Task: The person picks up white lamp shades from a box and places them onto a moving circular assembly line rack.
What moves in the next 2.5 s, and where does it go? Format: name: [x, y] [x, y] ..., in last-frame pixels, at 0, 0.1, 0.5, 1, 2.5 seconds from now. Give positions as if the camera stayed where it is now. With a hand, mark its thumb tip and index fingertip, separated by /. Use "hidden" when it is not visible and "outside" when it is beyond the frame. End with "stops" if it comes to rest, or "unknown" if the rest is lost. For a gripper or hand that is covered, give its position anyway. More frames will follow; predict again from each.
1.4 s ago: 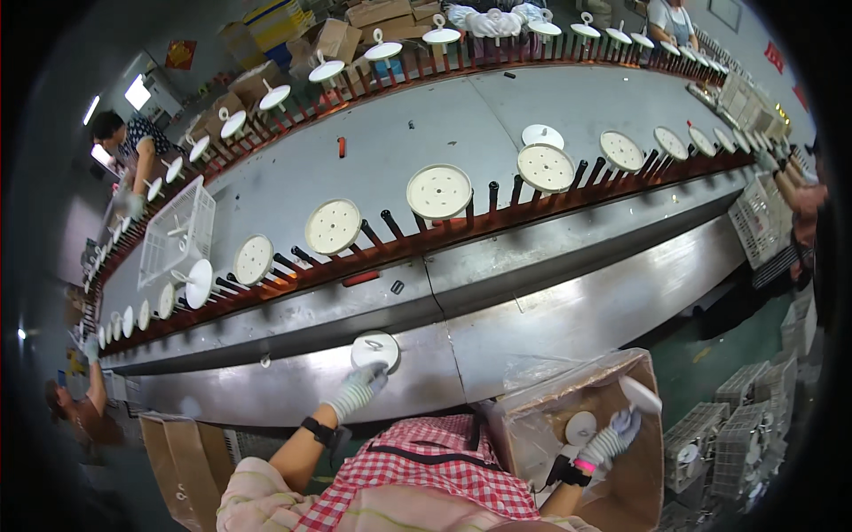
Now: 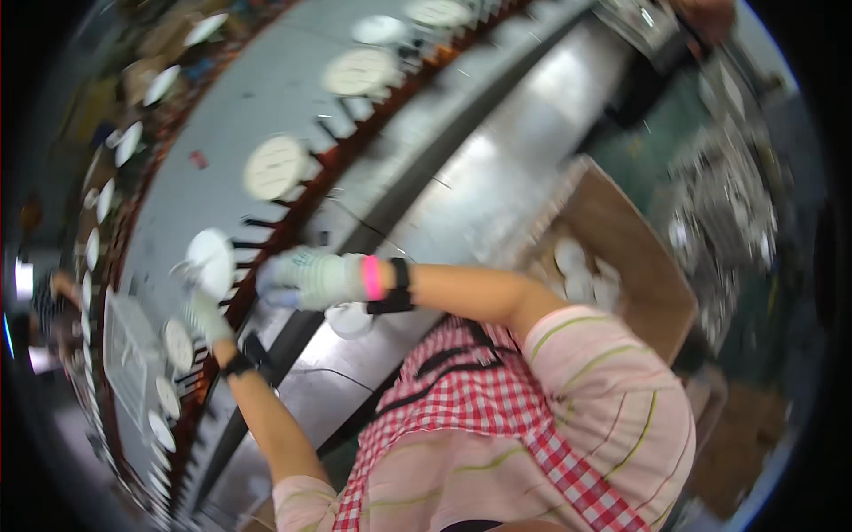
white lamp shade: [570, 257] [570, 257] [551, 260] [610, 239] [225, 193]
left hand: [201, 294]/[199, 285] [216, 317]/[201, 309] [332, 352]/[333, 353] [359, 350]/[358, 355] [191, 212]/[190, 200]
right hand: [277, 298]/[274, 286] [369, 301]/[364, 301] [562, 259]/[565, 255] [625, 239]/[623, 237] [274, 206]/[265, 184]

